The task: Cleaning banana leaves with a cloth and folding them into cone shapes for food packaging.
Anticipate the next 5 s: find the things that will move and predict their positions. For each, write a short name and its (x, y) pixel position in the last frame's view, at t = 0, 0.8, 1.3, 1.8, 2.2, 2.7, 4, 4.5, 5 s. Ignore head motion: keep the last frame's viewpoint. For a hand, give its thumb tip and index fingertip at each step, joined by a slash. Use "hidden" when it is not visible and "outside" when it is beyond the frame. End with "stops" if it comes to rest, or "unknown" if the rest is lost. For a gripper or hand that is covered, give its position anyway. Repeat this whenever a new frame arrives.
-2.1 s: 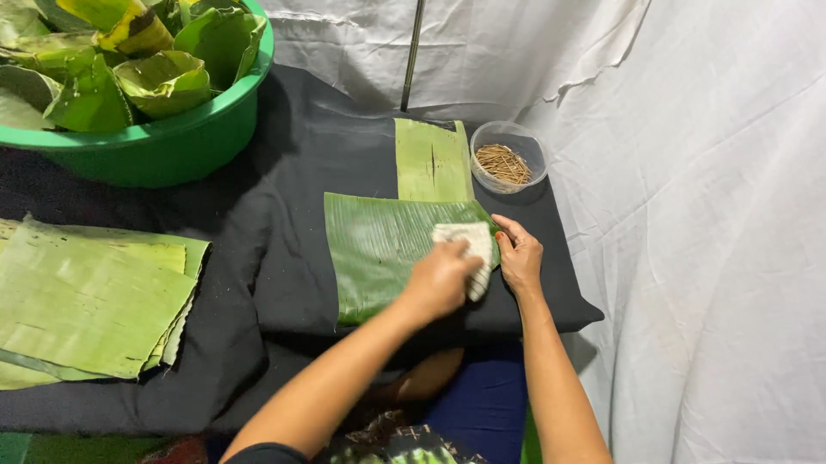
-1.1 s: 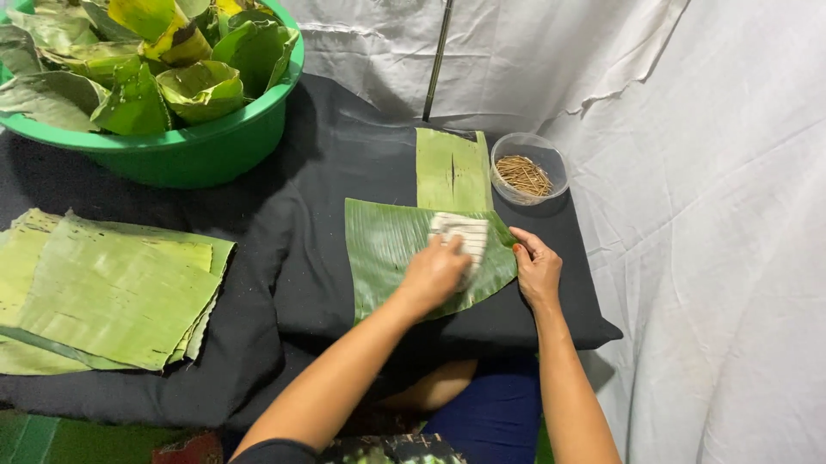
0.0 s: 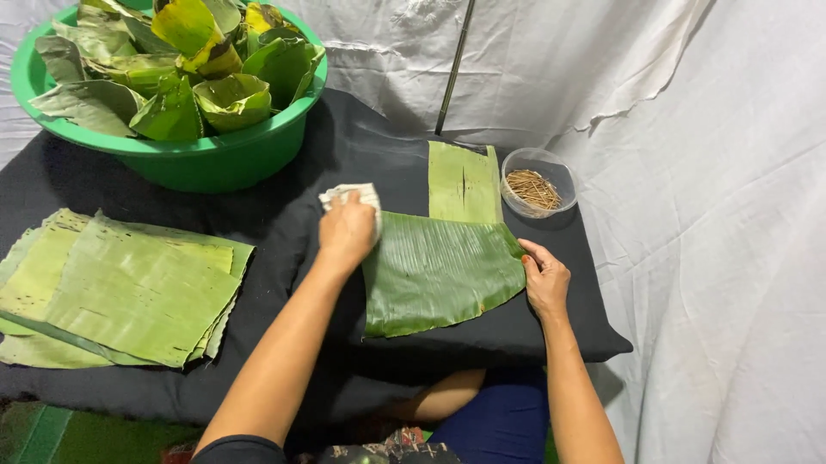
white checkered cloth: (354, 206) (370, 215) (442, 276) (472, 246) (402, 215) (464, 224) (443, 256) (385, 244) (397, 223)
left hand: (365, 221)/(366, 222) (370, 229)/(381, 229) (422, 300)/(441, 300) (455, 267)/(478, 259) (395, 237)/(408, 236) (457, 245)/(467, 246) (420, 279)/(443, 275) (374, 268)/(391, 264) (394, 250)/(407, 243)

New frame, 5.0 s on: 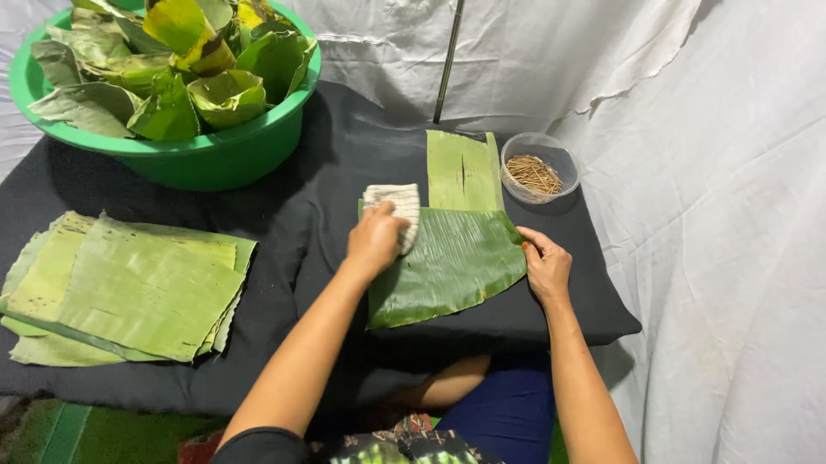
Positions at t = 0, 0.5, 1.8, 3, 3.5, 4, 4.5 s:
white checkered cloth: (395, 211) (558, 249) stops
glossy dark green banana leaf: (441, 262) (433, 271) (458, 210) (428, 246) (428, 236) (421, 282) (413, 273)
left hand: (394, 240)/(406, 232) (437, 254)/(446, 211) (372, 205)/(384, 196) (365, 253)/(370, 225) (358, 240)/(359, 218) (365, 235)/(378, 223) (366, 241)/(384, 224)
right hand: (525, 247)/(517, 229) (524, 244)/(521, 223) (543, 207)/(548, 200) (502, 242)/(527, 207) (514, 246)/(518, 230) (495, 223)/(489, 205) (482, 203)/(476, 192)

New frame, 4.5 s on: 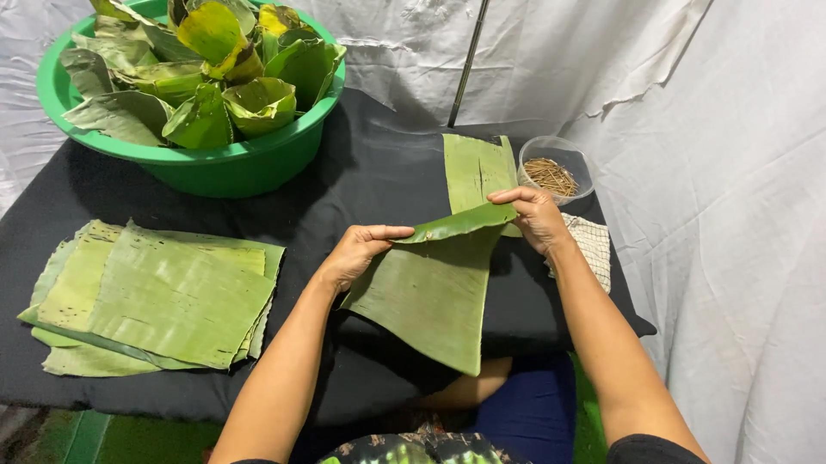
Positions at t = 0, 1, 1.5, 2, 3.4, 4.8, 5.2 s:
glossy dark green banana leaf: (436, 277) (438, 269) (441, 265) (439, 263) (457, 250) stops
left hand: (390, 247)/(407, 229) (402, 245)/(399, 202) (411, 249)/(416, 227) (411, 245)/(417, 227) (413, 255)/(424, 222) (409, 241)/(416, 218) (410, 243)/(417, 221)
right hand: (503, 206)/(496, 195) (457, 226)/(469, 214) (464, 221)/(481, 209) (465, 228)/(496, 192) (487, 233)/(496, 216) (510, 237)/(502, 230) (503, 240)/(498, 224)

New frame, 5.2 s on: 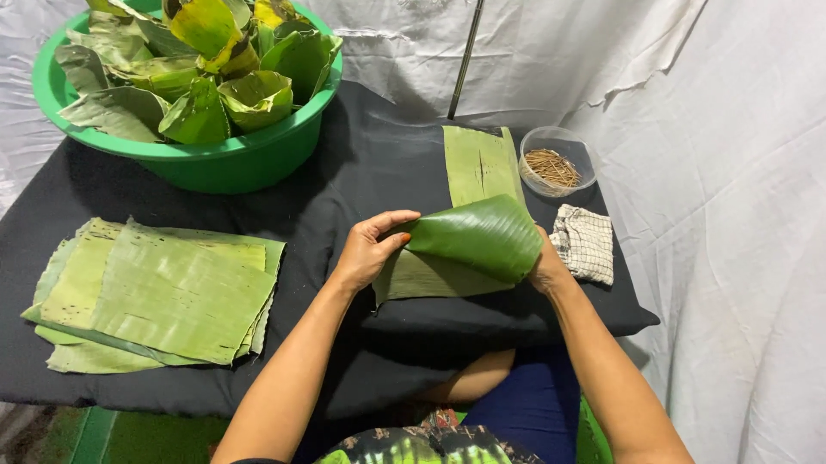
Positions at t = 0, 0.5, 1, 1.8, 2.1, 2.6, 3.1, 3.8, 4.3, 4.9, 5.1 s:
glossy dark green banana leaf: (465, 244) (464, 238) (465, 240) (462, 264) (461, 258) (472, 276) (488, 226) (519, 217) (454, 179) (441, 182) (448, 199)
left hand: (412, 240)/(418, 218) (408, 237)/(413, 214) (410, 244)/(418, 218) (409, 243)/(418, 232) (408, 246)/(414, 223) (441, 310)/(457, 278) (473, 288)/(464, 222) (502, 237)/(495, 252) (473, 219)/(441, 197) (451, 204)/(387, 175) (435, 197)/(425, 186)
right hand: (506, 237)/(501, 221) (500, 240)/(487, 250) (500, 244)/(501, 221) (493, 254)/(496, 247) (499, 262)/(512, 203) (506, 242)/(487, 237) (502, 216)/(504, 193) (522, 180)/(522, 159) (481, 226)/(479, 207) (482, 246)/(482, 201) (485, 244)/(485, 210)

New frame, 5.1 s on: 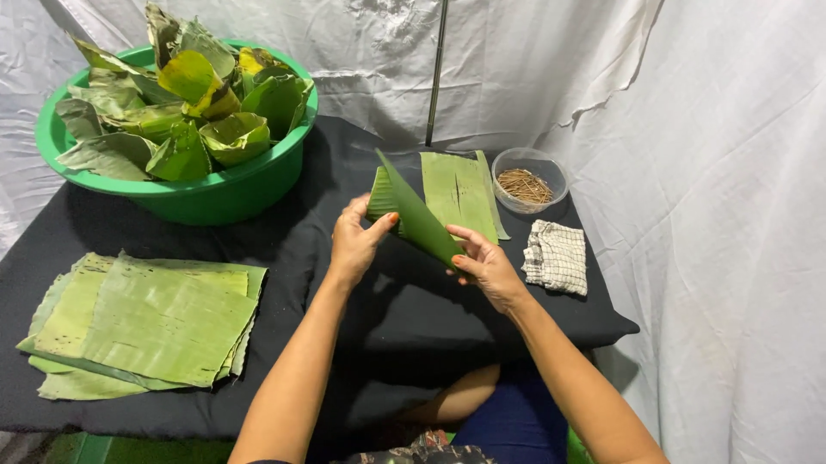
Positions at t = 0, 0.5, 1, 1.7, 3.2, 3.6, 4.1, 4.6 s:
glossy dark green banana leaf: (413, 217) (418, 241) (421, 243) (431, 237) (460, 209) (475, 188) (465, 193) (464, 195)
left hand: (399, 215)/(391, 205) (423, 245)/(417, 234) (426, 247)/(412, 236) (442, 258)/(420, 224) (453, 215)/(446, 205) (473, 196)/(460, 186) (465, 203)/(450, 193) (464, 205)/(451, 193)
right hand: (452, 257)/(451, 225) (447, 279)/(442, 257) (469, 268)/(463, 251) (473, 263)/(465, 241) (511, 205)/(509, 195) (525, 180)/(527, 171) (506, 204)/(503, 200) (514, 189)/(516, 192)

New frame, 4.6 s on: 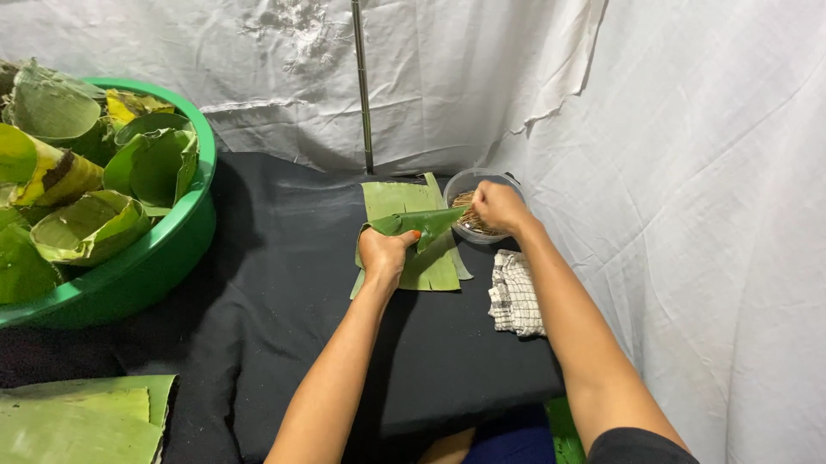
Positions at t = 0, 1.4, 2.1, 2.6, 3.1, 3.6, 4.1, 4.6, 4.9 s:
glossy dark green banana leaf: (418, 227) (434, 228) (439, 242) (440, 247) (436, 244) (423, 265) (391, 251) (409, 299) (408, 307)
left hand: (419, 240)/(403, 225) (433, 232)/(425, 231) (444, 251)/(438, 238) (431, 245)/(433, 214) (404, 240)/(434, 217) (401, 268)/(390, 217) (417, 291)/(322, 217) (386, 342)/(409, 264) (354, 331)/(395, 317)
right hand: (474, 207)/(477, 210) (448, 239)/(447, 236) (460, 243)/(468, 224) (467, 268)/(461, 240) (465, 280)/(461, 244) (442, 316)/(456, 261) (407, 323)/(416, 291) (432, 288)/(431, 262) (444, 285)/(450, 278)

